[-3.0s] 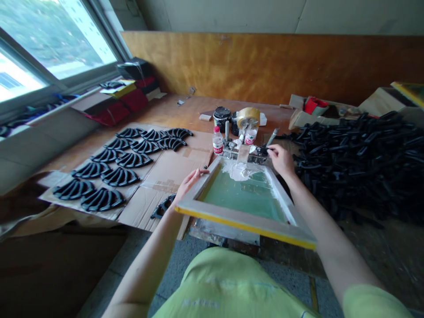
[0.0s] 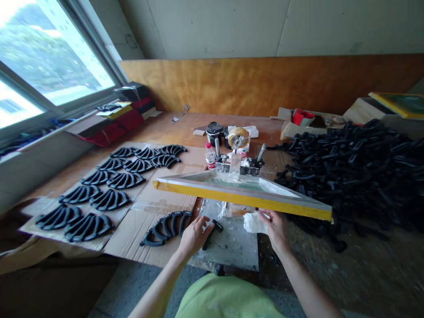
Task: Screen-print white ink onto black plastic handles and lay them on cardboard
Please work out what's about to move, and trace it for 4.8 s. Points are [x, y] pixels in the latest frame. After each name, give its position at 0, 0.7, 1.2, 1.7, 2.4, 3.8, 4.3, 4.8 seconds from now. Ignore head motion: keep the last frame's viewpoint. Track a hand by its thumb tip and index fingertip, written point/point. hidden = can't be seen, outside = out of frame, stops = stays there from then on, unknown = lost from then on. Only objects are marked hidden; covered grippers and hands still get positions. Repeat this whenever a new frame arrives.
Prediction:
clear bottle with red cap: [210, 157] [210, 157] [196, 153] [177, 216] [238, 232] hidden [210, 153] [211, 155]
white wiping tissue: [254, 223] [256, 233] [257, 242] [260, 237] [260, 239] [246, 239] [254, 257] [238, 224]
left hand: [212, 225]/[210, 223] [216, 162]/[211, 158] [203, 159]/[195, 154] [184, 219]/[179, 210] [228, 234]/[237, 222] unknown
right hand: [259, 213]/[259, 211] [265, 247]/[273, 234] [265, 234]/[266, 228] [264, 235]/[264, 226] [271, 237]/[265, 227] [255, 235]/[250, 232] [259, 239]/[255, 236] [241, 227]/[238, 221]

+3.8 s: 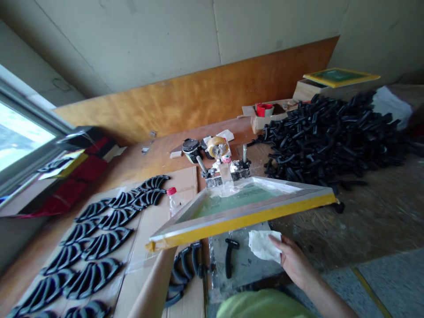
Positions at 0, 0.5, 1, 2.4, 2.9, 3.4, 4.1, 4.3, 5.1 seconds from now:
yellow-edged screen printing frame: [237, 205] [237, 205] [237, 205] [237, 205] [237, 205] [237, 205] [237, 205] [237, 205] [244, 238]
white wiping tissue: [264, 245] [279, 259] [251, 233] hidden hidden hidden hidden hidden hidden
black plastic handle: [229, 256] [229, 256] [229, 256] [229, 252] [236, 246] [244, 240] [241, 214] [239, 214] hidden
right hand: [271, 237]/[265, 235] [276, 238]/[270, 237] [255, 234]/[250, 229] unknown

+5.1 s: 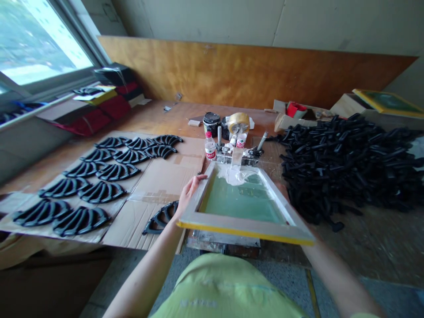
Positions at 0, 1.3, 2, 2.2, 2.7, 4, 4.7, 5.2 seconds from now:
yellow-edged screen printing frame: [240, 200] [232, 209] [249, 176] [255, 169] [246, 171] stops
black plastic handle: hidden hidden [239, 191] [237, 190] [161, 237] hidden hidden hidden
bunch of black plastic handles: [163, 217] [163, 217] [163, 217] [163, 217] [163, 217] [155, 208] [153, 164] [151, 165]
left hand: [198, 179]/[206, 179] [207, 201]/[206, 195] [196, 161]/[205, 162] [198, 166]/[205, 166] [159, 231]/[171, 237] [166, 211]/[159, 209] [162, 170]/[158, 168] [160, 178]/[152, 171]

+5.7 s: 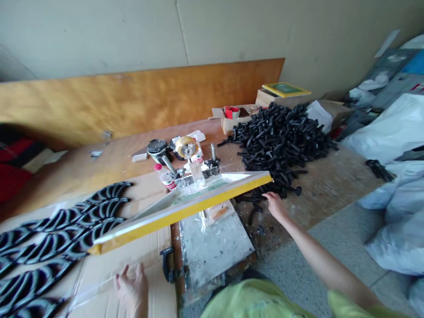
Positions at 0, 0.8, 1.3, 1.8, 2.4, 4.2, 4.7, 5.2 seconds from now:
yellow-edged screen printing frame: [195, 203] [195, 203] [195, 203] [212, 232] [213, 230] [202, 193] [202, 193] [215, 226]
black plastic handle: hidden [225, 201] [207, 211] hidden hidden hidden [156, 278] [156, 278]
left hand: [142, 261]/[129, 261] [154, 255]/[148, 251] [149, 234]/[148, 229] [156, 234]/[172, 226] [184, 239]/[181, 231] unknown
right hand: [272, 201]/[263, 195] [226, 202]/[227, 202] [213, 215]/[206, 209] [232, 185]/[229, 182] [212, 208]/[209, 210] [246, 202]/[244, 196] [225, 204]/[218, 202] [234, 190]/[230, 190]

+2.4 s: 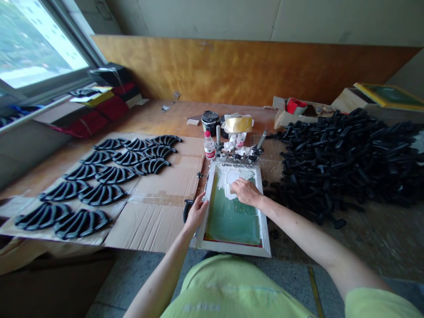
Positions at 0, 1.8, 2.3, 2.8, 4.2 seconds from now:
yellow-edged screen printing frame: [234, 208] [246, 169] [246, 169] [240, 204] [241, 199]
small ink squeegee: [232, 187] hidden hidden hidden [255, 154]
right hand: [239, 189]/[235, 190] [270, 202]/[271, 196] [251, 192]/[246, 188] [266, 185]/[261, 183] [257, 158]/[255, 154]

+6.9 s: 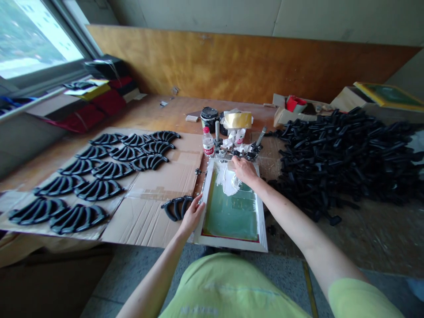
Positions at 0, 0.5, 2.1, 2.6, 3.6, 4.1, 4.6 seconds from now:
yellow-edged screen printing frame: [233, 205] [232, 204] [247, 166] [247, 166] [232, 204] [233, 204] [238, 202]
small ink squeegee: [232, 165] [232, 189] hidden hidden [231, 169] [230, 187] [247, 150]
left hand: [204, 204]/[203, 196] [204, 204]/[203, 196] [164, 214]/[166, 227] [184, 174]/[186, 176] [205, 201]/[204, 193] [205, 201]/[204, 193] [196, 185]/[203, 186]
right hand: [236, 169]/[232, 165] [239, 190]/[235, 192] [277, 185]/[278, 182] [243, 190]/[237, 186] [233, 172]/[230, 171] [238, 188]/[232, 188] [249, 153]/[247, 146]

